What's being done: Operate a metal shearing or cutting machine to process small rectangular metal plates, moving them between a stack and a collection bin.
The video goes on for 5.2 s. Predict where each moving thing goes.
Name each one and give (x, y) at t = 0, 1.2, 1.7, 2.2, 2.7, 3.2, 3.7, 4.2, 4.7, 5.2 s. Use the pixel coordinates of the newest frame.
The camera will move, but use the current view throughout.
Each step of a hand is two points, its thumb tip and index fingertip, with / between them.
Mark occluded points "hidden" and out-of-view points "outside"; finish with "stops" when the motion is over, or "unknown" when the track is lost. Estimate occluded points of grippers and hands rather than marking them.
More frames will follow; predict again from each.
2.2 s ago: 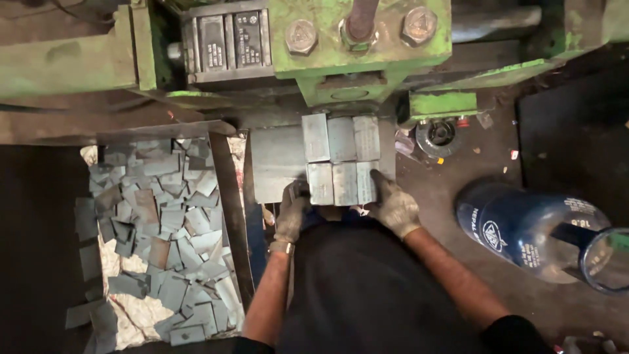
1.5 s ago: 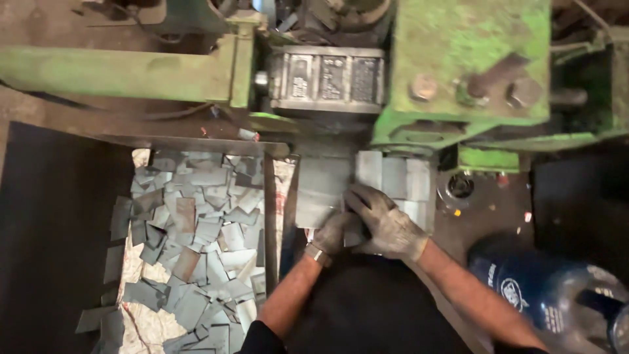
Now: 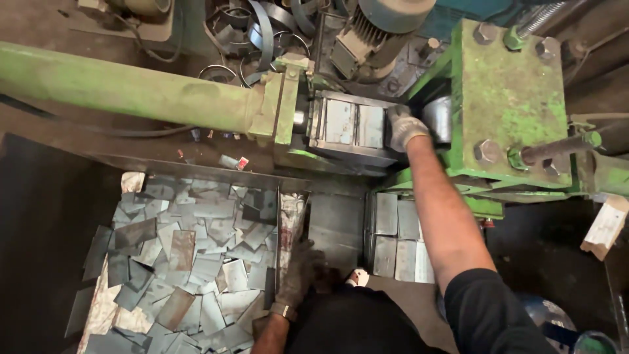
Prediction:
grey rectangular metal plate: (340, 122) (344, 117) (358, 120) (358, 120) (358, 120) (358, 120) hidden hidden hidden hidden
flat grey metal blank: hidden hidden hidden hidden hidden hidden hidden (262, 267) (262, 287) (392, 263)
small bunch of grey metal plates: hidden hidden hidden hidden hidden hidden (205, 306) (215, 305) (236, 297) (376, 264)
left hand: (305, 250)/(311, 241) (296, 255)/(307, 249) (309, 253)/(320, 252) (355, 270)/(362, 261) (358, 292)/(364, 288) (262, 329)/(255, 325) (257, 310)/(221, 290) (252, 308)/(230, 289) (240, 301)/(227, 295) (370, 252)/(387, 238)
right hand: (400, 139)/(392, 108) (334, 136)/(338, 116) (392, 233)/(394, 209) (462, 236)/(464, 230) (470, 201)/(460, 193) (475, 259)/(464, 247) (273, 296)/(256, 277) (272, 276)/(269, 274) (266, 282)/(262, 272) (402, 264)/(407, 230)

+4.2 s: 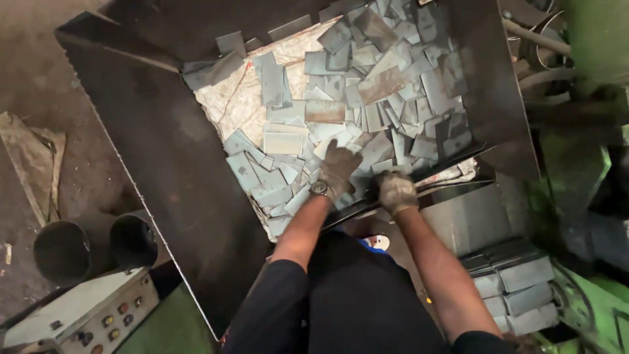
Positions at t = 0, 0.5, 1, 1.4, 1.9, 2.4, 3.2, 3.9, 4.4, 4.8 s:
flat grey metal blank: (385, 175) (403, 193) (529, 323) outside hidden hidden hidden hidden hidden hidden
small bunch of grey metal plates: (339, 153) (361, 170) (506, 302) (517, 349) (418, 241) (413, 230) (454, 251) (471, 251) (464, 250) (467, 254)
left hand: (352, 188)/(359, 159) (363, 175)/(357, 161) (529, 295)/(539, 301) (499, 343)/(511, 340) (411, 265)/(415, 256) (410, 248)/(411, 240) (449, 268)/(449, 265) (475, 275)/(477, 258) (471, 267)/(475, 244) (463, 270)/(477, 249)
right hand: (384, 189)/(381, 185) (414, 196)/(413, 185) (544, 337)/(587, 329) outside outside outside (505, 350)/(514, 353) outside outside outside

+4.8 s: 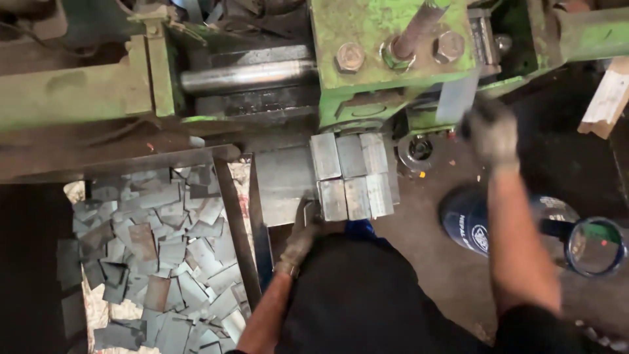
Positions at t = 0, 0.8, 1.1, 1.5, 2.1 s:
grey rectangular metal plate: (457, 97) (366, 197) stops
right hand: (470, 112)/(474, 99) (379, 209)/(383, 197) (365, 225)/(375, 193) (410, 151)/(423, 136) (427, 68)/(430, 63)

